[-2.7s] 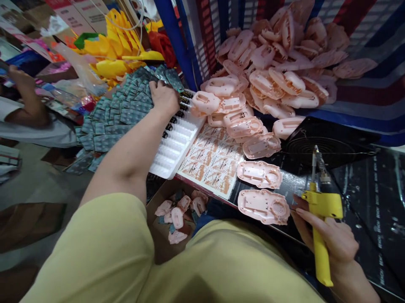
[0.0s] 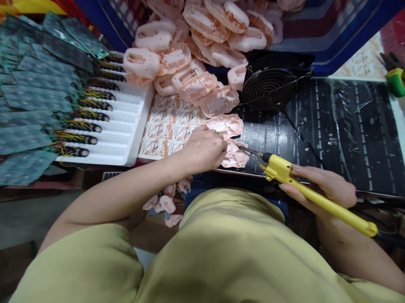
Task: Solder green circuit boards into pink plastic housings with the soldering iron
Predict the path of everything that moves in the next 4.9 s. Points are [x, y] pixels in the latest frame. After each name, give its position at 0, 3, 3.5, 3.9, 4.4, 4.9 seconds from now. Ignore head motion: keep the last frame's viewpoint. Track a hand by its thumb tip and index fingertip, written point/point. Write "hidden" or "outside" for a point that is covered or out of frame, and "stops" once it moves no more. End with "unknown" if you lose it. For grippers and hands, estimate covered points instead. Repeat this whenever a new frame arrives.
yellow soldering iron: [291, 178] [294, 161] [295, 150] [305, 153] [285, 167] [301, 166]
pink plastic housing: [223, 126] [223, 126] [223, 126] [239, 133] [242, 133] [242, 133]
right hand: [280, 181]/[294, 170] [286, 165]/[297, 151] [284, 159]/[300, 140] [296, 158]/[315, 140] [274, 173]/[284, 170] [286, 171]/[298, 171]

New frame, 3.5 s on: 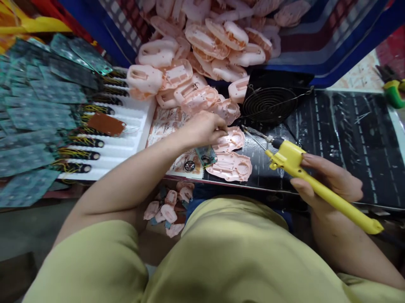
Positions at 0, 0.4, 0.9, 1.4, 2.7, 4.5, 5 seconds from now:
yellow soldering iron: [299, 168] [309, 170] [289, 183] [306, 183] [298, 177] [318, 178] [326, 173]
pink plastic housing: [229, 140] [241, 148] [244, 148] [244, 148] [243, 148] hidden hidden
green circuit board with wires: [206, 156] [206, 156] [206, 156] [206, 156] [206, 156] [140, 186] hidden
left hand: [222, 134]/[223, 135] [232, 143]/[236, 145] [232, 147]/[233, 147] [232, 146]/[233, 147] [236, 143]/[233, 144] [188, 211]/[194, 198] [220, 116]/[216, 97]
right hand: [288, 176]/[303, 159] [300, 173]/[318, 157] [277, 188]/[288, 187] [290, 187]/[302, 189] [286, 177]/[300, 166] [305, 177]/[321, 169] [304, 195]/[316, 168]

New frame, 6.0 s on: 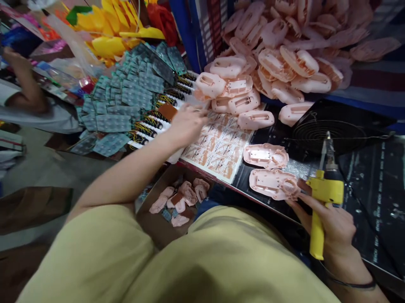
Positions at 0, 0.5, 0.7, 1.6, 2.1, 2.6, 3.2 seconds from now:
yellow soldering iron: [323, 198] [319, 195] [316, 193] [305, 194] [360, 228] [373, 257] [354, 247]
brown-backed circuit board with wires: [168, 112] hidden hidden [226, 160] [237, 181] hidden hidden
left hand: [203, 127]/[211, 125] [182, 119]/[180, 121] [181, 121]/[177, 121] [248, 148]/[242, 146] [268, 176]/[269, 180] [272, 177]/[268, 178] [270, 177]/[266, 178]
right hand: [293, 195]/[294, 185] [296, 191]/[298, 183] [295, 193]/[295, 184] [281, 201]/[283, 193] [318, 218]/[325, 220] [352, 249]/[381, 245] [334, 244]/[352, 251]

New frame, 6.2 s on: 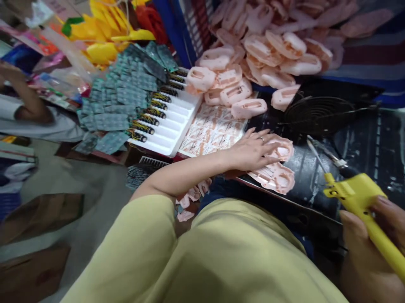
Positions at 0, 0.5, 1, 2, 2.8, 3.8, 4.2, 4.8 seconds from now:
yellow soldering iron: hidden hidden hidden [307, 152] [320, 144] outside [392, 205] outside
green circuit board with wires: hidden hidden [175, 72] [220, 95] [238, 144] [354, 167] [337, 186] [349, 190]
brown-backed circuit board with wires: hidden hidden [195, 99] [221, 114] [221, 110] stops
left hand: [273, 160]/[278, 145] [164, 104]/[157, 111] [182, 75]/[178, 80] [212, 67]/[211, 63] [262, 95]/[265, 102] [366, 151]/[358, 155] [319, 189]/[314, 195] [323, 196]/[325, 189]

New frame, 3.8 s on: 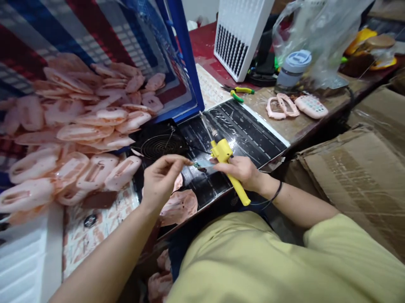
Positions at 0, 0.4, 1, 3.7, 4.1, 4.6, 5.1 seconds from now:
yellow soldering iron: [225, 157] [233, 165] [270, 97] [282, 98] [277, 101] [238, 137] [239, 152]
pink plastic housing: [177, 207] hidden hidden [185, 208] [186, 207] [174, 210] [174, 210]
green circuit board with wires: [204, 164] [216, 175] [222, 171] stops
left hand: [185, 163]/[189, 165] [206, 190]/[211, 193] [214, 190]/[216, 181] [191, 193]/[197, 190] [192, 192]/[198, 190] [210, 163]/[213, 159] [205, 176]/[207, 177]
right hand: [223, 172]/[213, 170] [228, 182]/[227, 174] [268, 108]/[264, 108] [279, 111]/[277, 109] [276, 109]/[270, 110] [227, 160]/[229, 154] [228, 173]/[224, 169]

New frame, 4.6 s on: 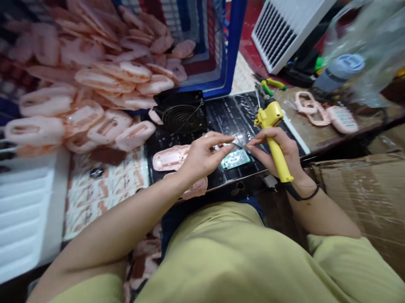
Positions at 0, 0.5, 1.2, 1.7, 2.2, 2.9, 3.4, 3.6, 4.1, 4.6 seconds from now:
yellow soldering iron: [271, 125] [260, 142] [276, 175] [267, 183] [264, 184] [266, 181] [261, 184] [261, 184] [276, 175] [314, 164]
left hand: [232, 145]/[234, 142] [219, 158]/[220, 159] [214, 164]/[215, 166] stops
right hand: [250, 146]/[254, 140] [243, 161]/[238, 156] [271, 179]/[274, 159] [260, 189]/[265, 187] [259, 191]/[263, 187] [262, 188]/[266, 189] [254, 189]/[260, 187] [256, 190]/[260, 188] [268, 181]/[270, 178] [305, 164]/[324, 159]

